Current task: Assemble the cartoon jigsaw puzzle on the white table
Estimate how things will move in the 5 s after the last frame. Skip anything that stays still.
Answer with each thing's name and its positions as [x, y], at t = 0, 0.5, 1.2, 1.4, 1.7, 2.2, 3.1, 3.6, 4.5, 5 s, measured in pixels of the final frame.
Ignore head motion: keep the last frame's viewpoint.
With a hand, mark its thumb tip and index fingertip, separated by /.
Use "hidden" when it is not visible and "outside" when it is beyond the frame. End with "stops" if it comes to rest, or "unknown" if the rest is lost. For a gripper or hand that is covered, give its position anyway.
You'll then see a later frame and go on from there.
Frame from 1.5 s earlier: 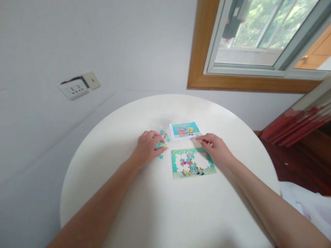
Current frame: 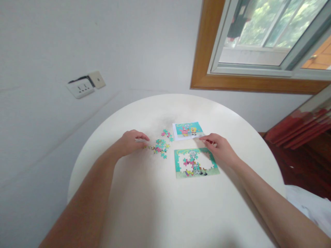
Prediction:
teal and yellow puzzle piece: hidden hidden hidden hidden hidden hidden [164, 148] [164, 148] [174, 145] [193, 155]
left hand: [147, 144]/[148, 142] [139, 140]/[140, 140] [137, 140]/[139, 139] [142, 145]/[142, 143] [143, 147]/[143, 145] [146, 148]/[146, 146] [147, 138]/[148, 138] [164, 154]/[163, 149] [171, 146]/[169, 152] [193, 155]/[189, 163]
right hand: [206, 142]/[199, 140] [205, 142]/[199, 140] [205, 142]/[199, 141] [205, 142]/[199, 141] [199, 144]/[192, 142] [167, 150]/[161, 148] [168, 151]/[164, 152] [168, 151]/[165, 154] [177, 144]/[177, 149] [194, 160]/[199, 161]

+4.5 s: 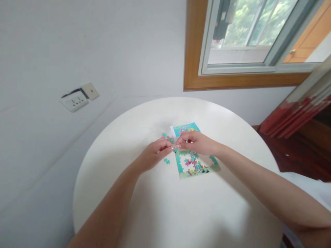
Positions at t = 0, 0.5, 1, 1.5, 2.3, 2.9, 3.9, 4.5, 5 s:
teal and yellow puzzle piece: [175, 147] [191, 155] [197, 152] [195, 154] [195, 152] [196, 153] [194, 154] [194, 154] [196, 151]
left hand: [172, 148]/[171, 154] [193, 155]/[190, 162] [188, 159]/[193, 158] [191, 164]/[195, 164] stops
right hand: [178, 146]/[178, 150] [195, 159]/[199, 159] [198, 151]/[203, 154] [197, 154]/[201, 157] [199, 151]/[198, 152] [202, 151]/[197, 153] [201, 155]/[192, 154] [203, 154]/[193, 155] [203, 151]/[196, 151]

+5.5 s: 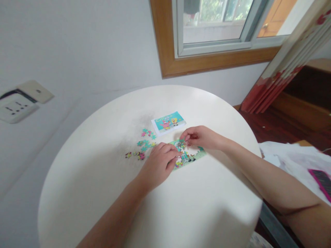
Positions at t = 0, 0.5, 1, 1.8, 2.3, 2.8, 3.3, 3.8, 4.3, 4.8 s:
teal and yellow puzzle piece: [183, 141] [184, 144] [184, 148] [181, 145] stops
left hand: [176, 158]/[182, 156] [177, 158]/[183, 156] [176, 157]/[182, 157] [176, 154]/[180, 151] [157, 144]/[157, 149] [133, 143]/[131, 149] [123, 156]/[124, 155] [125, 159]/[129, 155] [123, 161]/[127, 155] [124, 161]/[128, 157]
right hand: [188, 143]/[181, 142] [189, 144]/[184, 146] [190, 146]/[184, 149] [186, 140]/[182, 141] [179, 142]/[176, 143] [180, 139]/[178, 141] [181, 138]/[179, 140] [182, 138]/[180, 139] [182, 138]/[179, 140] [181, 139]/[180, 142]

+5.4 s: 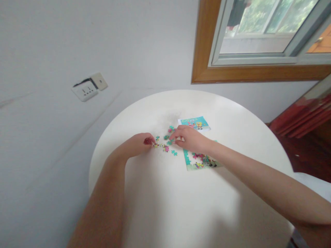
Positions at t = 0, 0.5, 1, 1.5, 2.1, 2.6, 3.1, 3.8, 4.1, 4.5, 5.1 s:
yellow and black puzzle piece: [156, 145] [156, 145] [156, 145] [156, 145] [156, 147] [156, 149] [156, 148] [156, 149] [156, 149] [158, 148] [161, 140]
yellow patterned puzzle piece: [163, 147] [166, 147] [169, 140] [163, 139] [158, 144] [158, 147] [159, 146] [158, 146] [157, 141] [171, 135] [203, 147]
left hand: [151, 146]/[153, 145] [150, 148]/[154, 146] [149, 148]/[154, 146] [149, 148]/[154, 146] [149, 148]/[153, 146] [151, 152]/[154, 148] [153, 151]/[154, 151] [153, 152]/[152, 151] [154, 152]/[152, 153] [157, 148]/[155, 150] [202, 149]/[202, 150]
right hand: [175, 141]/[169, 141] [172, 149]/[167, 146] [173, 143]/[169, 142] [166, 140]/[163, 138] [158, 149]/[157, 143] [160, 147]/[157, 147] [158, 149]/[157, 146] [159, 149]/[155, 147] [163, 142]/[156, 142] [174, 136]/[170, 138] [206, 148]/[210, 155]

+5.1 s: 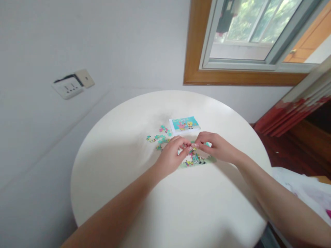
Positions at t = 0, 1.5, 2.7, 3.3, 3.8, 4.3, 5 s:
yellow patterned puzzle piece: [192, 145] [197, 148] [196, 145] [196, 148] [196, 150] stops
left hand: [191, 148]/[191, 148] [185, 155]/[196, 156] [192, 156]/[192, 156] stops
right hand: [195, 146]/[199, 153] [198, 148]/[204, 154] [195, 144]/[199, 150] [194, 147]/[198, 149] [193, 148]/[198, 149] [202, 149]/[199, 149] [202, 152]/[197, 150]

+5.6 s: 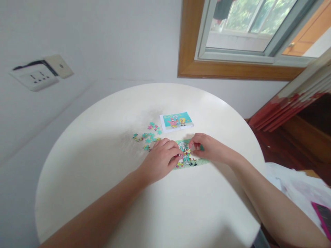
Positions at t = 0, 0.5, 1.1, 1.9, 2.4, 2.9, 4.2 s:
left hand: [181, 157]/[183, 156] [184, 157]/[185, 153] [185, 160]/[184, 153] [185, 160]/[186, 152] [185, 157]/[186, 153] [150, 131]/[151, 134] [142, 138]/[139, 140]
right hand: [195, 151]/[190, 150] [194, 153]/[191, 152] [195, 155]/[189, 151] [194, 155]/[189, 152] [192, 151]/[190, 154] [191, 142]/[187, 145] [197, 134]/[194, 138]

